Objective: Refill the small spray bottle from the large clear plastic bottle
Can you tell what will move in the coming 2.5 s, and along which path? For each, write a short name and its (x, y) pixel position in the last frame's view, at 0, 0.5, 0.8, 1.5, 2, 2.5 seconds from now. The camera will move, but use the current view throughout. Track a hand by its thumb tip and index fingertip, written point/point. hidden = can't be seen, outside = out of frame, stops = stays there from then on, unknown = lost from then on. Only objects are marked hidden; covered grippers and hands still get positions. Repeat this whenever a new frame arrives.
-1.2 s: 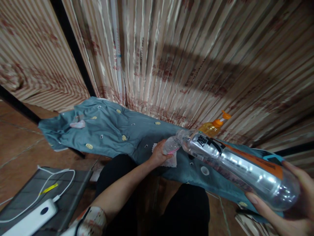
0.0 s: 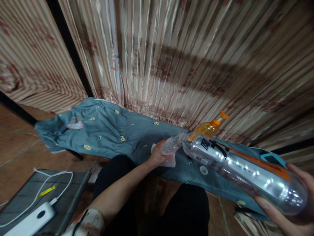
large clear plastic bottle with orange and silver label: (243, 172) (244, 171) (245, 170) (243, 168) (243, 166) (242, 164)

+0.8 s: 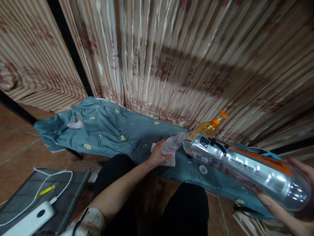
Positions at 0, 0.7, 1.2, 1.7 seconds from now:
large clear plastic bottle with orange and silver label: (244, 168) (243, 167) (242, 165) (241, 163)
right hand: (250, 189)/(288, 158) (250, 187)/(290, 157) (250, 185)/(293, 155) (252, 184)/(288, 152)

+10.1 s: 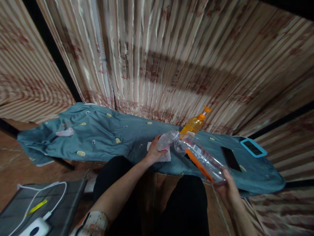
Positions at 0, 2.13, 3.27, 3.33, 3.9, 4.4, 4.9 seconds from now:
large clear plastic bottle with orange and silver label: (202, 158) (150, 142) (135, 120) stops
small black bottle cap: (187, 156) (187, 156) (187, 156) (187, 156) (187, 156) (186, 141) (172, 133)
left hand: (167, 152)/(163, 136) (152, 146)/(145, 123) unknown
right hand: (218, 171)/(208, 166) (139, 167)/(149, 148) (177, 181)/(180, 170) (178, 180)/(182, 169) (182, 153)/(185, 147) (181, 144)/(182, 139) (173, 136)/(167, 134)

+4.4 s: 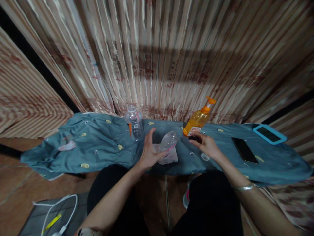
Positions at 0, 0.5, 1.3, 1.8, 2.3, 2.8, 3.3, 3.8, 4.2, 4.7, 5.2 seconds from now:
small black bottle cap: (192, 138) (174, 134) (173, 134) (173, 133) (173, 134) (173, 134) (172, 134) (173, 134) (173, 133) (174, 133) (167, 129)
white tissue: (168, 157) (168, 157) (168, 157) (168, 157) (168, 157) (168, 157) (168, 157) (168, 157) (168, 157) (167, 159) (176, 151)
left hand: (167, 150)/(153, 128) (171, 152)/(168, 140) (171, 152)/(169, 140) (171, 152)/(169, 140) (171, 153)/(169, 140) (171, 152)/(169, 140) (171, 152)/(169, 140) (171, 152)/(169, 140) (171, 152)/(169, 141) (170, 152)/(169, 140) (166, 148)/(164, 138)
right hand: (187, 142)/(187, 137) (176, 136)/(169, 134) (169, 136)/(171, 133) (170, 137)/(173, 133) unknown

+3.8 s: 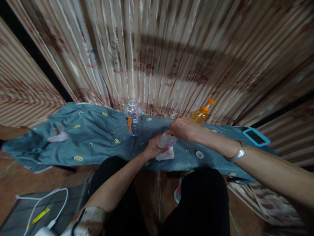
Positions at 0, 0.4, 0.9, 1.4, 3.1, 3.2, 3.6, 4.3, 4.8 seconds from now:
small clear bottle with pink label: (166, 140) (167, 141) (166, 140) (162, 137) (164, 138) (164, 138) (163, 134) stops
small black bottle cap: (171, 131) (172, 131) (172, 130) (166, 126) (167, 128) (166, 128) (165, 123) (167, 121) (169, 125)
white tissue: (165, 154) (165, 154) (164, 155) (173, 148) (173, 144) (170, 142) (166, 146) (165, 153) (173, 138)
left hand: (168, 149)/(167, 137) (168, 149)/(167, 138) (168, 149)/(166, 137) (164, 145)/(162, 135) (165, 146)/(164, 136) (162, 146)/(163, 136) (167, 142)/(164, 134) (168, 140)/(165, 132) (168, 144)/(168, 135)
right hand: (169, 137)/(171, 131) (166, 134)/(170, 129) (166, 152)/(169, 147) (173, 145)/(175, 141) (167, 134)/(167, 130) (168, 137)/(168, 131) (164, 132)/(163, 131) (162, 144)/(159, 142) (175, 135)/(175, 129)

